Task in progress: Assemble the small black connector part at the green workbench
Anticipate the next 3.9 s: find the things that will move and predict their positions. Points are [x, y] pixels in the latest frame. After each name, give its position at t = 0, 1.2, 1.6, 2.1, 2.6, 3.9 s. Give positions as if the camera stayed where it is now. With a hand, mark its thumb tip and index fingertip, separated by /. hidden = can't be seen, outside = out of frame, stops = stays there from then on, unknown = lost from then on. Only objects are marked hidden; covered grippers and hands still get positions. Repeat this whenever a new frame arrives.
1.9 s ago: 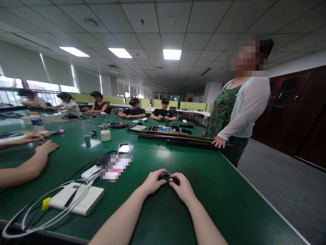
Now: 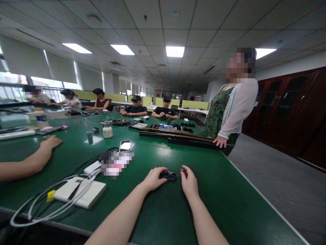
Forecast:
small silver and black insert: [182, 170] [187, 169] [187, 168] [180, 171] [171, 176] [172, 175]
right hand: [183, 171]/[181, 166] [187, 170]/[187, 166] [186, 169]/[187, 166] [179, 172]/[180, 169] [171, 180]/[170, 176] [173, 180]/[172, 171]

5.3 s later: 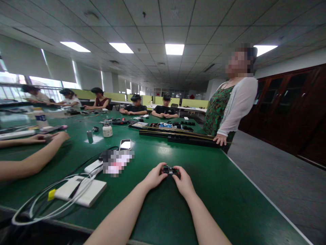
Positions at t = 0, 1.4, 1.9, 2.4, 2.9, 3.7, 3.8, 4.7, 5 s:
small silver and black insert: [171, 173] [172, 173] [172, 173] [173, 171] [178, 168] [184, 167] [185, 167] [186, 167] [182, 170]
right hand: [175, 176]/[173, 168] [173, 176]/[172, 172] [173, 176]/[171, 172] [175, 173]/[173, 170] [179, 170]/[178, 165] [184, 167]/[185, 164] [184, 167]/[185, 164] [186, 168]/[186, 164] [181, 171]/[181, 168]

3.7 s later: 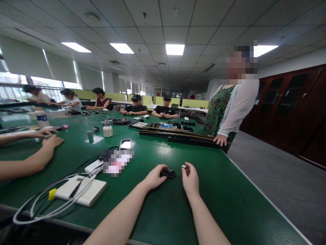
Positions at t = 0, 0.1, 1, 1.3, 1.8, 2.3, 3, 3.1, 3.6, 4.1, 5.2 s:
small silver and black insert: [184, 167] [185, 167] [186, 167] [182, 170] [172, 173] [171, 175] stops
right hand: [184, 167]/[184, 164] [184, 167]/[185, 164] [186, 168]/[185, 164] [181, 171]/[181, 168] [173, 175]/[172, 172] [172, 178]/[170, 174] [173, 178]/[170, 173] [174, 179]/[170, 170] [175, 178]/[173, 169] [177, 177]/[173, 169] [177, 177]/[172, 171]

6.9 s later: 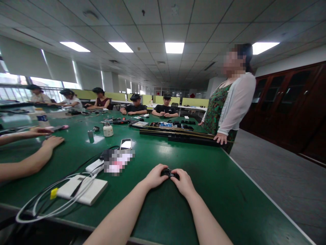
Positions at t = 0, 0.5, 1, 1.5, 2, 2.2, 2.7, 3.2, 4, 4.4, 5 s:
small silver and black insert: [172, 175] [173, 172] [178, 168] [180, 167] [183, 167] stops
right hand: [173, 177]/[171, 174] [174, 174]/[172, 171] [178, 170]/[177, 165] [180, 169]/[179, 164] [183, 168]/[182, 164] stops

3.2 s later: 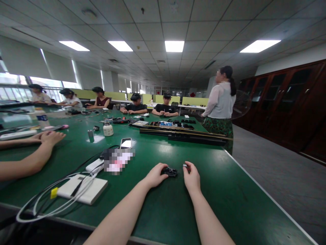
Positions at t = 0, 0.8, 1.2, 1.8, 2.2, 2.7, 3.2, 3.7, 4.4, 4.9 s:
small silver and black insert: [185, 165] [185, 165] [185, 166] [184, 166] [183, 167] [178, 169] [176, 169] stops
right hand: [185, 167]/[185, 163] [185, 167]/[185, 163] [184, 167]/[184, 163] [184, 167]/[184, 163] [183, 168]/[183, 164] [178, 169]/[179, 168] [176, 171]/[176, 168] stops

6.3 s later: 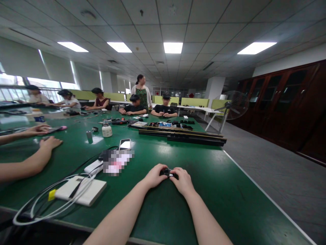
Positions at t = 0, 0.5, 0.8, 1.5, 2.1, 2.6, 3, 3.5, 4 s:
small silver and black insert: [171, 175] [171, 174] [171, 173] [170, 174] [172, 174] [173, 171] [178, 167] [180, 165] [182, 164]
right hand: [172, 177]/[170, 174] [173, 178]/[171, 171] [173, 177]/[171, 171] [172, 177]/[172, 173] [173, 176]/[171, 173] [175, 172]/[174, 168] [179, 169]/[178, 164] [181, 167]/[180, 163] [183, 165]/[183, 162]

